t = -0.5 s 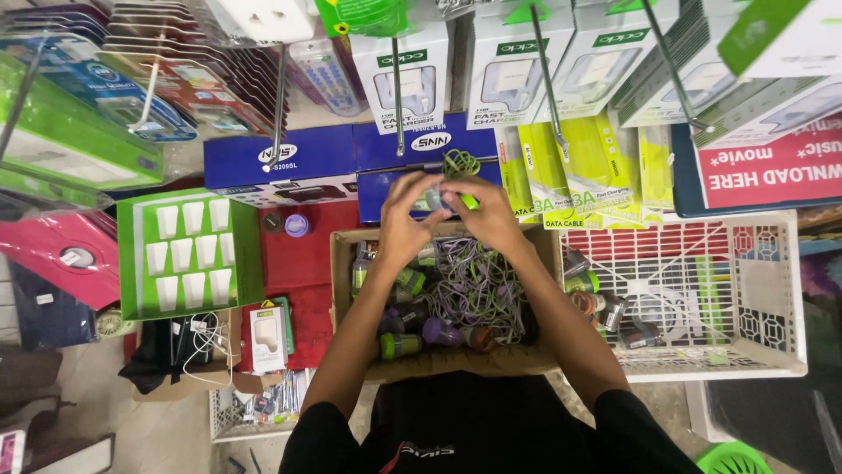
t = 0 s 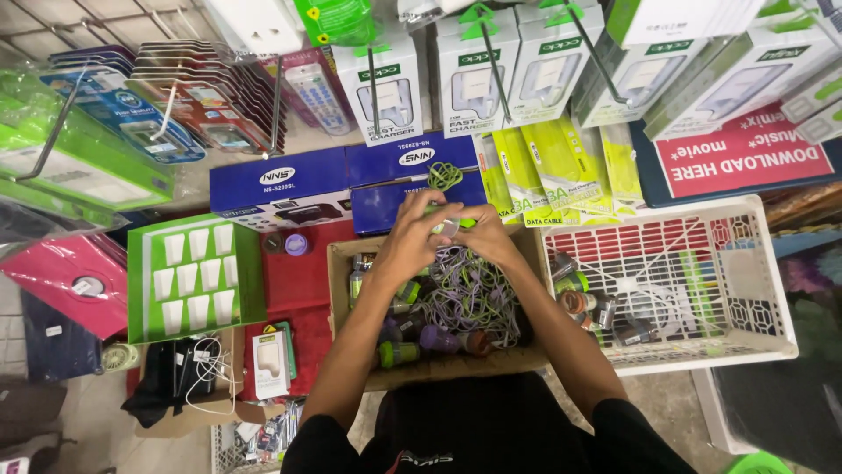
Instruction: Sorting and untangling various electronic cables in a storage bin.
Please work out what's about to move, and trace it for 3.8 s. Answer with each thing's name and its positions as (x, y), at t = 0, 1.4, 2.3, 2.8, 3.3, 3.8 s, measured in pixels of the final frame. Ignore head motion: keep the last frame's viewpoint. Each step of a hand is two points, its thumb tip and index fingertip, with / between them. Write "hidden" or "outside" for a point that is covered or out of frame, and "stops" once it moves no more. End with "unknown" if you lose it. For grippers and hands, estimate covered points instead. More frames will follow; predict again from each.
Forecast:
light green cable: (445, 175) (447, 168) (462, 166) (456, 197) (468, 289) (475, 296)
small clear plastic jar: (443, 229) (399, 195) stops
round green lid: (464, 222) (470, 194) (485, 188) (475, 192) stops
left hand: (449, 243)/(462, 210) (438, 204)/(449, 178) (451, 173)/(453, 152) (442, 203)/(439, 184) (481, 259)/(479, 253) (492, 270)/(490, 257)
right hand: (445, 236)/(440, 221) (463, 185)/(462, 179) (477, 161)/(480, 154) (499, 196)/(498, 196) (494, 251)/(488, 252) (506, 259)/(500, 256)

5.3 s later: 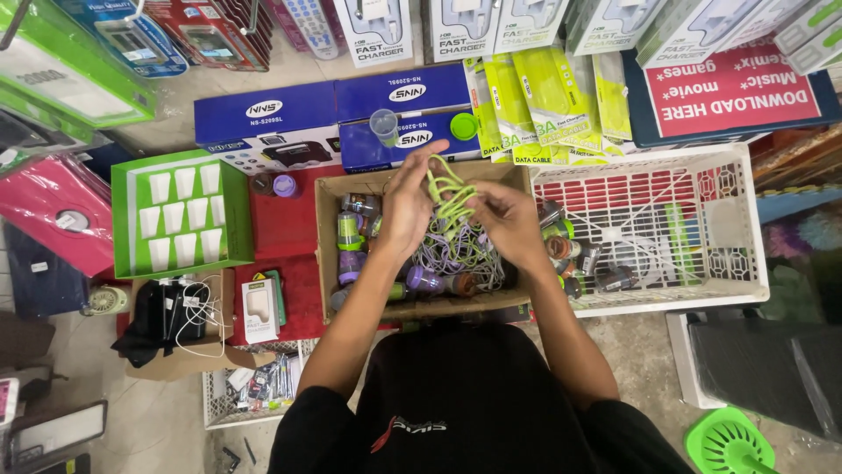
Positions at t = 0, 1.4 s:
left hand: (423, 157)/(446, 149) (429, 175)/(459, 168)
right hand: (465, 206)/(459, 187) (471, 194)/(480, 176)

